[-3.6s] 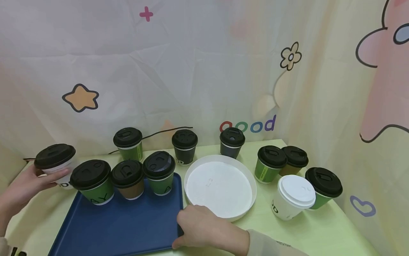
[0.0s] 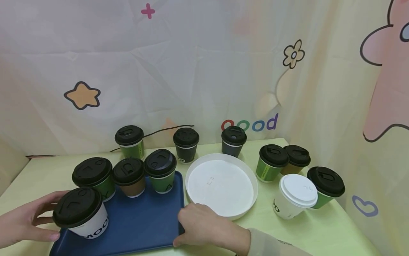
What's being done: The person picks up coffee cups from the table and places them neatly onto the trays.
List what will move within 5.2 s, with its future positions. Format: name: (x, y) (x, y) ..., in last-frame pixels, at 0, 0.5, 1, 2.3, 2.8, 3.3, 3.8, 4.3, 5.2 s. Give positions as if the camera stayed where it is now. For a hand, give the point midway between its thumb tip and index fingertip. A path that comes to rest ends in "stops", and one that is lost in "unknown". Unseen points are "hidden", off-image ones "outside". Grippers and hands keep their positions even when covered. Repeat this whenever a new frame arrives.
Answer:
green coffee cup with black lid: (130, 142) (130, 142) (130, 142) (130, 142) (133, 144) (131, 145) (129, 145) (126, 144) (110, 137)

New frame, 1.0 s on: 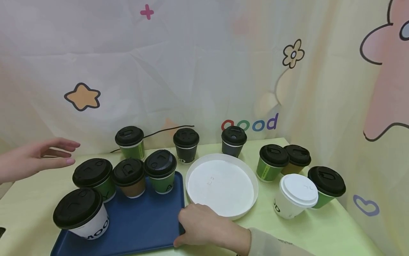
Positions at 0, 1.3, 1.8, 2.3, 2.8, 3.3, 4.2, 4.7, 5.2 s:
green coffee cup with black lid: (130, 143) (130, 143) (133, 145) (132, 146) (129, 146) (126, 145) (110, 138) (116, 132) (121, 134)
left hand: (88, 151) (134, 137) (145, 137) (140, 140) (139, 142) (136, 139) (120, 127) (126, 120) (131, 122)

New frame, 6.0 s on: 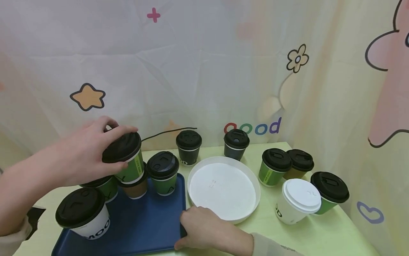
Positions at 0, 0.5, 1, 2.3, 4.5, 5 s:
green coffee cup with black lid: (126, 156) (135, 189) (134, 210) (129, 207) stops
left hand: (139, 146) (150, 179) (150, 201) (145, 193) unknown
right hand: (183, 233) (183, 233) (184, 233) (183, 232) (200, 149) (198, 141)

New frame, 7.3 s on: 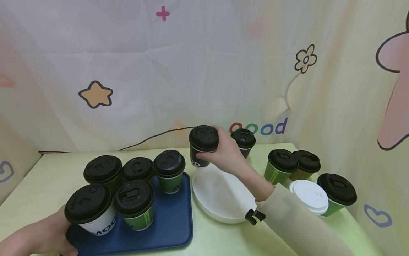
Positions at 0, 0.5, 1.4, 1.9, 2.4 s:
black coffee cup with black lid: (203, 146) (206, 155) (183, 196) (177, 203) (173, 202)
right hand: (205, 140) (208, 150) (185, 188) (179, 195) (175, 192)

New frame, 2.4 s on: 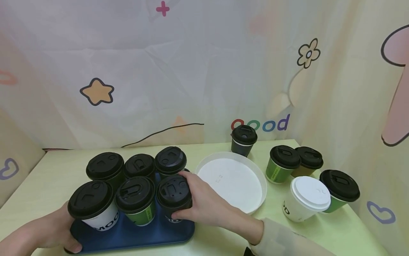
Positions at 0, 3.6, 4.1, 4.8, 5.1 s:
black coffee cup with black lid: (174, 198) (142, 184) stops
blue rectangular tray: (134, 211) hidden (105, 199) stops
right hand: (177, 189) (170, 209) (188, 197) (232, 165) (239, 161)

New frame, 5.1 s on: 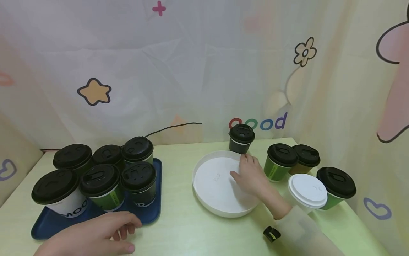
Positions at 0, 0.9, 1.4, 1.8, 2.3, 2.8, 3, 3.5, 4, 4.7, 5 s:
white round tray: (227, 183) (223, 185) (218, 188) stops
left hand: (142, 231) (192, 190) (194, 187) (194, 186) (192, 184) stops
right hand: (237, 160) (235, 164) (234, 167) (233, 169) (234, 176) (245, 191) (254, 200) (279, 214) (303, 213) (297, 194) (293, 193)

